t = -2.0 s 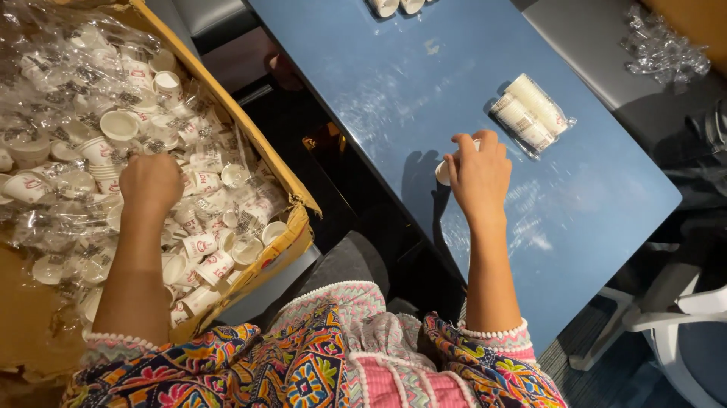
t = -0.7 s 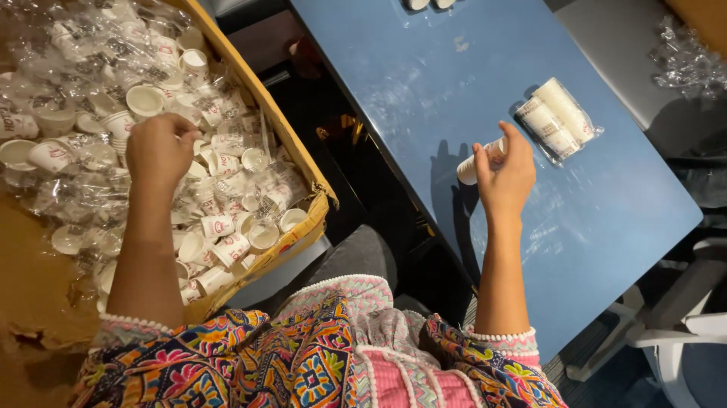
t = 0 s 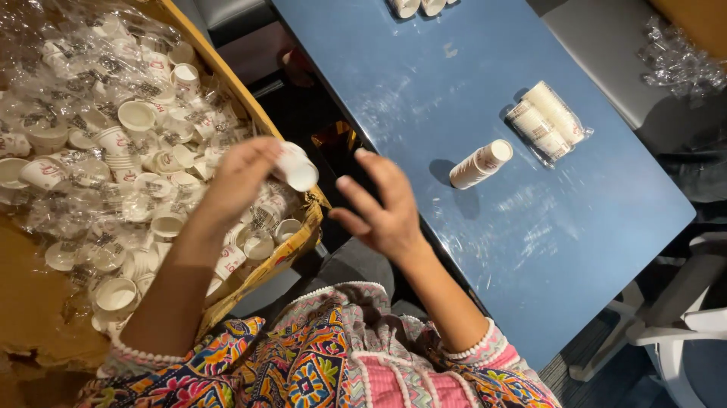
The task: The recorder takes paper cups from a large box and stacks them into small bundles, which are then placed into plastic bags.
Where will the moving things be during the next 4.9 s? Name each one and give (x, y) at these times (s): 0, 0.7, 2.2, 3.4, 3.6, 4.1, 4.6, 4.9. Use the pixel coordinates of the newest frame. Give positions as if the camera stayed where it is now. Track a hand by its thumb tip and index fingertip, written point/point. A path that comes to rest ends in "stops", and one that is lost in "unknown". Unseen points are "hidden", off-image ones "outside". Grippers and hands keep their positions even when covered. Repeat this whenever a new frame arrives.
white printed paper cup: (294, 167) (492, 151) (491, 150) (496, 149) (496, 149) (496, 149) (496, 149) hidden
white printed paper cup: hidden hidden hidden hidden hidden (199, 175) (354, 207) (516, 138)
left hand: (280, 150)/(289, 161) (208, 139)/(203, 143) (262, 190)/(245, 173) (221, 198)/(235, 183) (221, 203)/(236, 182) (213, 195)/(205, 154) (343, 195)/(350, 151) (269, 136)/(265, 112)
right hand: (333, 209)/(343, 178) (468, 150)/(506, 144) (469, 152)/(507, 139) (471, 154)/(506, 138) (470, 155)/(505, 137) (467, 154)/(517, 135) (330, 210)/(329, 201) (512, 132)/(543, 112)

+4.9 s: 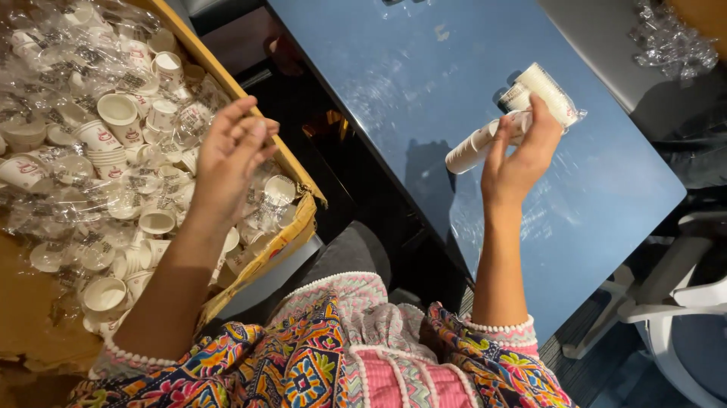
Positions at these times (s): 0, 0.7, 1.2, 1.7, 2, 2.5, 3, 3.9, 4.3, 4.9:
white printed paper cup: (513, 126) (483, 137) (488, 136) (488, 136) hidden hidden hidden hidden hidden hidden
clear plastic sleeve bag: hidden (195, 125) (203, 118) (214, 68) (488, 93) (599, 137) (636, 144) (582, 143) (543, 115) (514, 120)
left hand: (259, 125)/(254, 101) (128, 99)/(110, 86) (243, 139)/(222, 139) (148, 38)/(154, 45) (346, 31)/(383, 38) (513, 105)/(515, 101) (536, 98)/(539, 106) (498, 111)/(497, 118) (476, 119)/(475, 131) (467, 134)/(457, 139)
right hand: (509, 120)/(540, 99) (464, 132)/(486, 114) (463, 134)/(502, 104) (489, 129)/(557, 114) (477, 144)/(474, 132) (555, 127)/(515, 112) (569, 129)/(554, 122) (554, 130)/(540, 134) (512, 143)/(511, 146) (492, 153)/(487, 159)

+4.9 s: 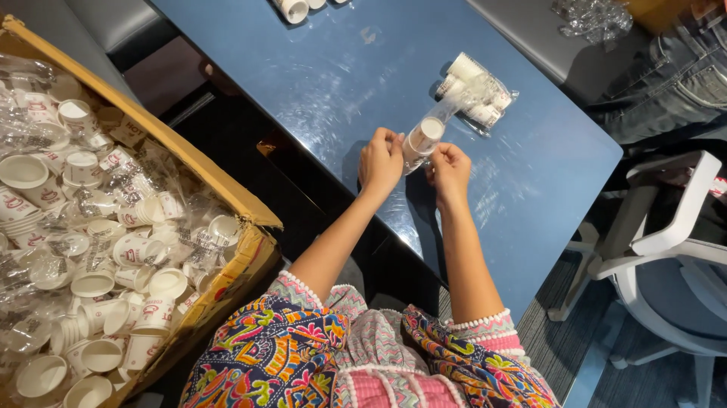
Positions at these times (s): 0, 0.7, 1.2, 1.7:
stack of white paper cups: (419, 143) (428, 147) (399, 123) (423, 136)
clear plastic sleeve bag: (445, 111) (427, 140) (387, 115) (410, 134)
left hand: (402, 133)/(395, 138) (392, 156)/(391, 152) (403, 158)/(396, 150) (451, 164)/(453, 170)
right hand: (432, 146)/(428, 152) (429, 170)/(428, 159) (430, 146)/(425, 149) (454, 111)/(465, 94)

